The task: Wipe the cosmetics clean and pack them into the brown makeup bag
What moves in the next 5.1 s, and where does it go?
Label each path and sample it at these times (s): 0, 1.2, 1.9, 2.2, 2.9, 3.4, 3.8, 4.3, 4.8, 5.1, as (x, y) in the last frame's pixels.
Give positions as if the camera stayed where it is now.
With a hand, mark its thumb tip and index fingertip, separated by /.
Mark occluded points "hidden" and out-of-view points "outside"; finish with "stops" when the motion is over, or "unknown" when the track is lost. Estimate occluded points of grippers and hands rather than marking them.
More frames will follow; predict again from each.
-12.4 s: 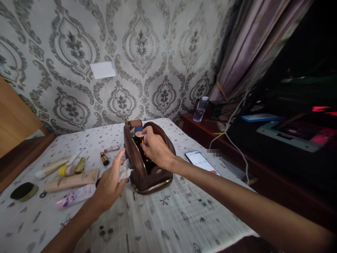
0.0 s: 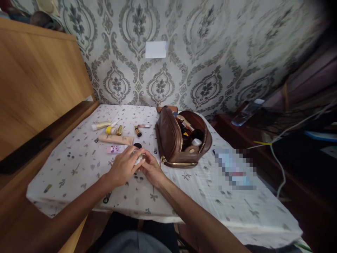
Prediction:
white wipe: (140, 161) (136, 153) (136, 154) (136, 154) (164, 161) (186, 167) (183, 171) (183, 171) stops
jar with dark green lid: hidden (143, 155) (142, 161) (142, 155) (152, 153) (221, 128) (197, 134) (188, 145) hidden hidden
left hand: (141, 158)/(145, 149) (141, 150)/(144, 148) (139, 154)/(148, 151) (142, 156)/(142, 140) unknown
right hand: (139, 159)/(138, 154) (137, 162)/(146, 153) (140, 165)/(136, 158) (143, 161)/(143, 151) (148, 161)/(153, 148) (216, 133)/(221, 121) (195, 140)/(194, 129) (188, 150)/(186, 146) (187, 149)/(187, 151) (184, 149)/(187, 153)

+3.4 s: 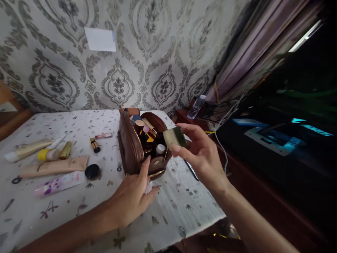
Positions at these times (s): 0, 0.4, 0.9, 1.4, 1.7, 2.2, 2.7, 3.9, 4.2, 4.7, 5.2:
white wipe: (149, 187) (147, 191) (147, 193) (146, 193) (145, 194) (146, 192) (147, 193) (40, 174) (73, 166) (49, 151) (74, 182)
jar with dark green lid: (174, 138) (155, 143) (150, 154) hidden hidden hidden (150, 154) hidden hidden hidden hidden
small jar with yellow lid: (47, 155) (47, 155) (47, 155) (47, 155) (47, 155) (47, 155) (47, 155) (47, 155) (47, 155) (59, 163) (72, 174)
left hand: (156, 186)/(153, 157) (152, 185)/(155, 165) (151, 187)/(157, 165) (150, 188)/(156, 167) (149, 188)/(155, 169) (148, 188)/(154, 167) (147, 188)/(154, 164) (43, 161)/(51, 155) (70, 161)/(79, 154) (50, 160)/(53, 152) (79, 181)/(82, 172)
right hand: (171, 145)/(174, 126) (154, 150)/(151, 138) (152, 159)/(149, 155) (150, 158)/(150, 161) (148, 159)/(151, 162) (152, 158)/(152, 161) (174, 149)/(159, 151) (109, 190)/(95, 196) (93, 181)/(89, 168) (99, 181)/(94, 171) (84, 184)/(85, 178)

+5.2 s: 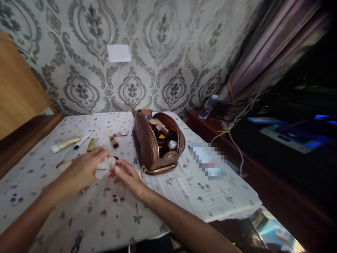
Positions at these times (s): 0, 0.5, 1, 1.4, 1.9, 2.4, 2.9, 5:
white wipe: (104, 167) (112, 166) (108, 162) (114, 173) (110, 169) (104, 165) (95, 161) (104, 165)
small jar with yellow lid: (99, 163) (113, 173) (118, 167) (120, 169) (115, 163) (113, 171) (110, 172) (121, 162)
left hand: (108, 166)/(109, 160) (119, 156)/(123, 160) (114, 159)/(119, 154) (121, 170)/(122, 157) (115, 167)/(118, 159) (107, 161)/(114, 165) (93, 153)/(109, 157) (110, 159)/(111, 177)
right hand: (113, 168)/(111, 165) (118, 173)/(112, 171) (117, 168)/(117, 163) (122, 161)/(118, 164) (120, 166)/(120, 161) (110, 176)/(116, 167) (106, 186)/(111, 166) (113, 172)/(120, 158)

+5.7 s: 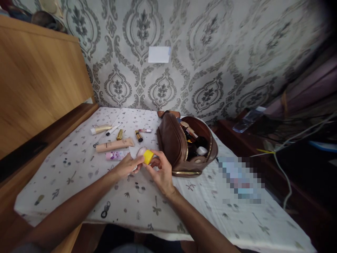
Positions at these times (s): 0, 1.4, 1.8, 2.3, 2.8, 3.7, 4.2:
white wipe: (135, 154) (138, 159) (133, 161) (134, 171) (136, 162) (146, 166) (137, 168)
small jar with yellow lid: (146, 156) (150, 157) (143, 162) (147, 160) (145, 159) (146, 160) (146, 161)
left hand: (147, 156)/(140, 165) (143, 157)/(150, 151) (141, 149)/(142, 160) (143, 149)/(141, 174) (147, 155)/(146, 168) (143, 167)/(151, 154) (139, 151)/(147, 156)
right hand: (144, 162)/(149, 152) (143, 162)/(148, 152) (139, 170)/(141, 155) (144, 163)/(146, 155) (144, 163)/(145, 151) (140, 169)/(141, 160) (141, 172)/(146, 156)

